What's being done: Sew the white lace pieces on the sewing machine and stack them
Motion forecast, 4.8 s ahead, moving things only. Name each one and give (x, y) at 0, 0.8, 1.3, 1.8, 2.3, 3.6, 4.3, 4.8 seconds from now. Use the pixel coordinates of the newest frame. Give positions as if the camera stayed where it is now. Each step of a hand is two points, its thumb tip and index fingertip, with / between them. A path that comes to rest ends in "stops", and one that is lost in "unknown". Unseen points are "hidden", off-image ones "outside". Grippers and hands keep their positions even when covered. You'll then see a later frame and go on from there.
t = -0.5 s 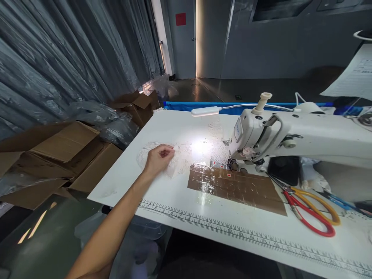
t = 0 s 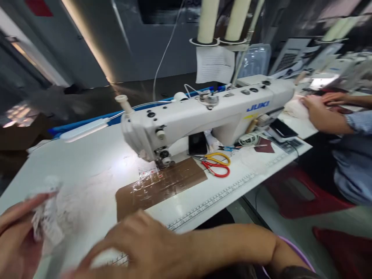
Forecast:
white lace piece: (114, 213) (173, 218) (169, 185) (166, 187) (169, 186) (153, 196) stops

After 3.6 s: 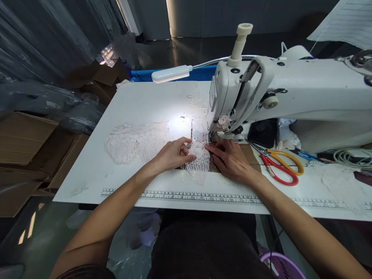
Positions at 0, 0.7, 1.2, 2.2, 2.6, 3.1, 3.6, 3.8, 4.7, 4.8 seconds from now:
white lace piece: (198, 160) (197, 161) (196, 160) (200, 160) (200, 155) (201, 154) (201, 151) (201, 150) (201, 142) (201, 142)
left hand: (198, 158)/(194, 144) (197, 158)/(193, 143) (195, 155)/(192, 142) (205, 156)/(205, 148) (206, 152)/(209, 142) (206, 152)/(211, 143) (207, 152)/(208, 152) (205, 156)/(208, 152) (210, 150)/(209, 139) (209, 150)/(209, 139)
right hand: (214, 157)/(204, 147) (217, 166)/(205, 160) (216, 167)/(205, 161) (216, 167)/(205, 158) (216, 162)/(206, 152) (217, 161)/(207, 153) (216, 161)/(208, 153) (216, 160)/(208, 152) (215, 157)/(209, 147) (216, 157)/(210, 147)

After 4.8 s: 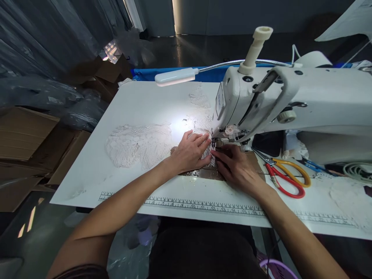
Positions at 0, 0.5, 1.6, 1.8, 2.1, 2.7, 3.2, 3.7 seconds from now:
white lace piece: (203, 147) (204, 149) (205, 149) (203, 148) (203, 144) (202, 136) (201, 131) (201, 127)
left hand: (212, 156)/(212, 144) (208, 165)/(207, 162) (210, 163)/(207, 165) (210, 162)/(206, 165) (210, 165)/(208, 166) (208, 166)/(211, 157) (209, 164)/(211, 152) (211, 163)/(212, 147)
right hand: (219, 164)/(212, 153) (229, 160)/(222, 151) (226, 158)/(217, 150) (224, 163)/(213, 156) (222, 164)/(211, 158) (221, 158)/(213, 149) (220, 159)/(212, 150) (231, 144)/(225, 151)

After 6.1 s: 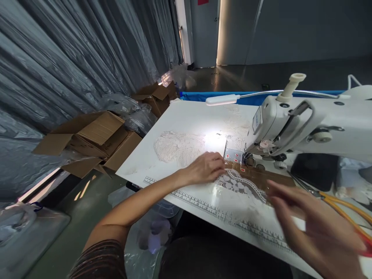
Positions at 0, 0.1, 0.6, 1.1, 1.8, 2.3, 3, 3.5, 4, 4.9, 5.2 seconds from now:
white lace piece: (239, 188) (249, 199) (245, 190) (251, 182) (222, 176) stops
left hand: (228, 174)/(224, 175) (236, 190)/(233, 192) (229, 172)/(230, 164) (234, 186)/(239, 182) (222, 168)/(221, 156) (223, 166)/(220, 155) (223, 168)/(222, 156) (222, 167)/(221, 155) (223, 169)/(220, 155) (220, 165)/(220, 154) (221, 167)/(220, 153)
right hand: (268, 212)/(265, 184) (248, 201)/(247, 170) (267, 183)/(262, 188) (265, 180)/(271, 181) (248, 182)/(237, 170) (249, 176)/(240, 164) (247, 179)/(239, 168) (257, 179)/(245, 169) (247, 188)/(234, 180) stops

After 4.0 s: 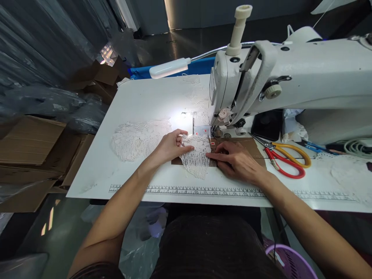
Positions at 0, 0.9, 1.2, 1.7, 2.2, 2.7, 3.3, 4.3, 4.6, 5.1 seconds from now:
white lace piece: (196, 154) (195, 154) (195, 155) (198, 155) (200, 154) (203, 151) (203, 149) (203, 148) (203, 146) (203, 139)
left hand: (194, 150)/(189, 136) (190, 147)/(188, 135) (191, 149)/(188, 135) (205, 157)/(208, 153) (208, 156)/(207, 144) (212, 151)/(210, 139) (210, 149)/(211, 137) (211, 150)/(212, 145) (209, 151)/(212, 144) (211, 146)/(211, 137)
right hand: (218, 161)/(206, 158) (218, 161)/(206, 156) (218, 161)/(206, 156) (218, 160)/(206, 157) (218, 161)/(206, 156) (219, 157)/(210, 150) (220, 155)/(209, 149) (220, 156)/(210, 150) (220, 154)/(210, 147) (218, 147)/(211, 142)

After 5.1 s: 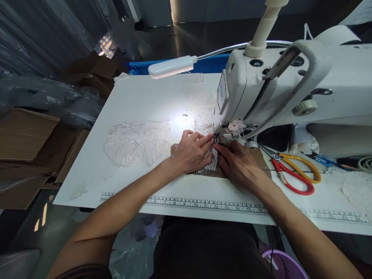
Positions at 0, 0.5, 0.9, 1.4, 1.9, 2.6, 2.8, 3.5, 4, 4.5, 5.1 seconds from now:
white lace piece: (205, 146) (206, 144) (205, 146) (205, 146) (205, 142) (205, 144) (206, 144) (205, 144) (206, 142) (204, 135) (203, 130)
left hand: (214, 154)/(214, 144) (203, 138)/(207, 134) (212, 167)/(211, 162) (216, 165)/(213, 158) (210, 157)/(212, 157) (210, 161)/(211, 163) (209, 162)/(212, 164) (211, 163)/(209, 164) (209, 170)/(210, 167) (211, 166)/(213, 159) (211, 163)/(213, 150)
right hand: (221, 156)/(213, 149) (227, 163)/(217, 149) (242, 165)/(231, 153) (218, 162)/(217, 161) (222, 169)/(208, 161) (228, 159)/(216, 155) (227, 154)/(215, 147) (226, 156)/(214, 149) (226, 158)/(215, 153) (224, 154)/(214, 146) (224, 157)/(214, 149)

